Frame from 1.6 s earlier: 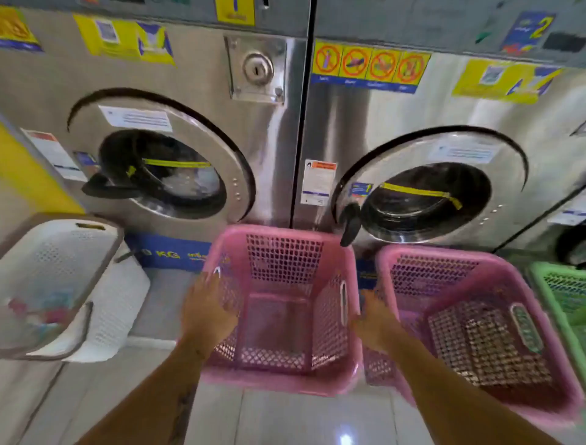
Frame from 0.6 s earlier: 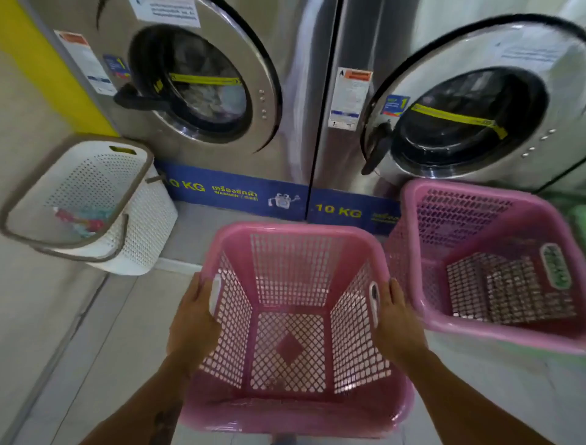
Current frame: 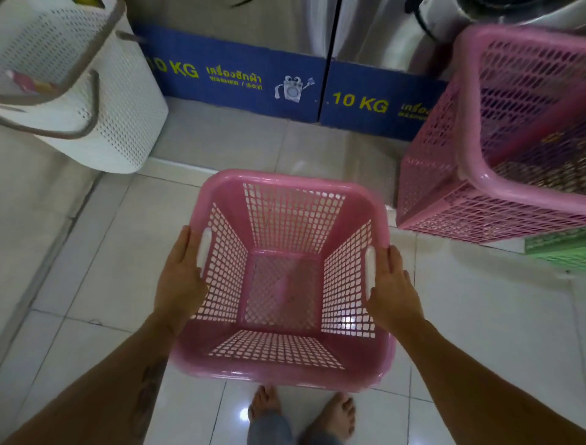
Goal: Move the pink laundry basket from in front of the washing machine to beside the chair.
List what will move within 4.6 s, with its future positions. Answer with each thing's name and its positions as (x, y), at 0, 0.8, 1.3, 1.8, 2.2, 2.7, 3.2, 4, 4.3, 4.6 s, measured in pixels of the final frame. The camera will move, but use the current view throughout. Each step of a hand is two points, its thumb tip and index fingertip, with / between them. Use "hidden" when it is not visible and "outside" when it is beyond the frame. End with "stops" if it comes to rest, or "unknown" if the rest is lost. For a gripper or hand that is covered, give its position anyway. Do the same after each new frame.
pink laundry basket: (287, 280) (238, 264) stops
pink laundry basket: (504, 138) (504, 138) (504, 138) (504, 138) (523, 155) (535, 171) (572, 300) (488, 333) (484, 313) (484, 313)
left hand: (205, 268)/(195, 228) (289, 191)/(303, 144) outside outside (493, 106)/(486, 50) (485, 122)/(493, 59) (523, 242)/(516, 192) (435, 326)/(435, 278) outside outside
right hand: (364, 296)/(381, 246) (583, 277)/outside outside outside outside outside outside outside outside outside

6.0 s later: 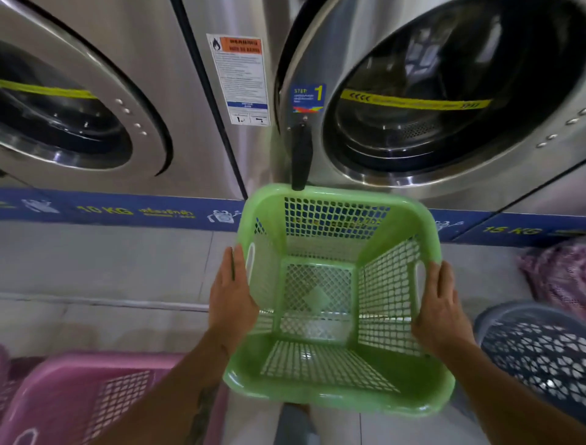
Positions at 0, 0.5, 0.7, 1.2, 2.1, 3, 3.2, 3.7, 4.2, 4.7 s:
pink laundry basket: (7, 381) (7, 381) (7, 381) (7, 381) (7, 381) (7, 381) (7, 381) (11, 419) (8, 417) outside
green laundry basket: (334, 298) (350, 404) outside outside outside outside outside hidden hidden hidden
left hand: (241, 301)/(233, 250) (227, 428)/(218, 366) outside outside outside unknown
right hand: (417, 324)/(435, 265) (462, 436)/(474, 361) outside/(477, 431) outside outside outside outside outside outside outside

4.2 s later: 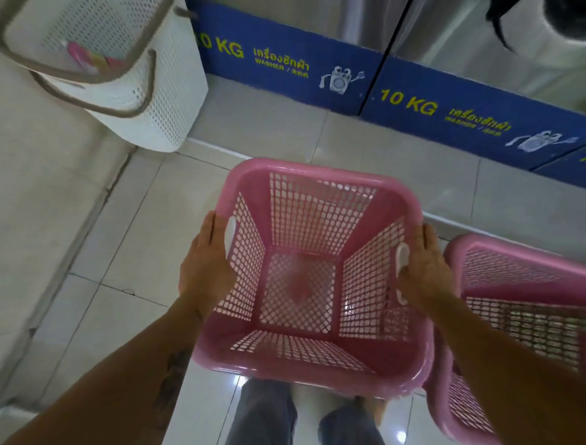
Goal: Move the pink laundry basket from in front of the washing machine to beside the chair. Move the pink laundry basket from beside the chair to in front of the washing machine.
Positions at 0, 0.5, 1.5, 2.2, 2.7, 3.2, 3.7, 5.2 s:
pink laundry basket: (311, 280) (267, 370) hidden hidden hidden outside outside hidden
left hand: (243, 261)/(221, 216) outside unknown
right hand: (411, 265)/(422, 219) (429, 335)/(400, 223) unknown

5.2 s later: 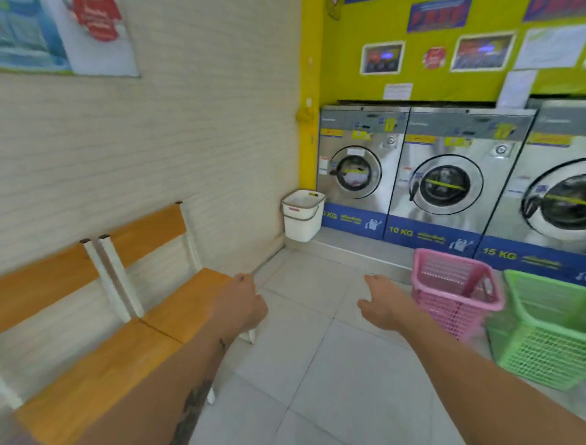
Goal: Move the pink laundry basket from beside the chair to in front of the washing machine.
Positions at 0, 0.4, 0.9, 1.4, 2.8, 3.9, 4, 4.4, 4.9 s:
pink laundry basket: (453, 294) (453, 294) (453, 294) (453, 294) (453, 254) (337, 281) (315, 296) (188, 340) outside
left hand: (257, 292)/(249, 277) (394, 248)/(382, 238) (434, 217)/(429, 215) (447, 220)/(442, 216) (428, 229)/(420, 223) (306, 297)/(279, 277) (281, 317)/(249, 290) (104, 412)/(51, 393) outside
right hand: (360, 300)/(367, 280) (490, 276)/(489, 269) (523, 240)/(534, 234) (517, 238)/(519, 238) (492, 239)/(487, 229) (351, 237)/(339, 227) (332, 245)/(319, 235) (217, 269)/(191, 258) (28, 320)/(11, 302)

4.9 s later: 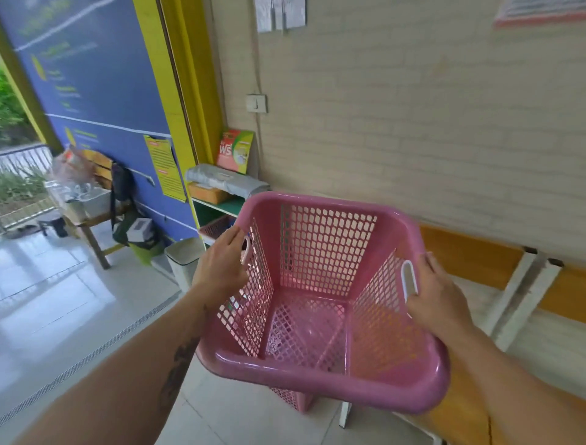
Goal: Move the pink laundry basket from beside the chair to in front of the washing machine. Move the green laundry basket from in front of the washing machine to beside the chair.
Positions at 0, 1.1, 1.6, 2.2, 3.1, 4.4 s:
pink laundry basket: (320, 303) (292, 315) (289, 323) stops
left hand: (240, 263)/(245, 237) (256, 288)/(268, 271) (257, 282)/(267, 278) (323, 280)/(338, 280) unknown
right hand: (405, 283)/(412, 260) (323, 334)/(342, 307) (315, 314)/(332, 303) (362, 364)/(399, 366) unknown

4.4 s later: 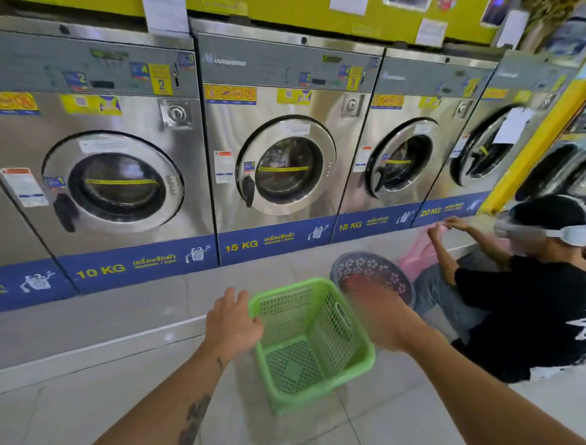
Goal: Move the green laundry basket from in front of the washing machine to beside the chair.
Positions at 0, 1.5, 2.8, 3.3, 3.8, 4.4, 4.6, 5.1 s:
green laundry basket: (307, 344) (299, 328) outside hidden hidden hidden hidden hidden
left hand: (260, 310)/(248, 290) (247, 326)/(235, 298) unknown
right hand: (363, 325)/(363, 302) (332, 281)/(322, 260) outside unknown

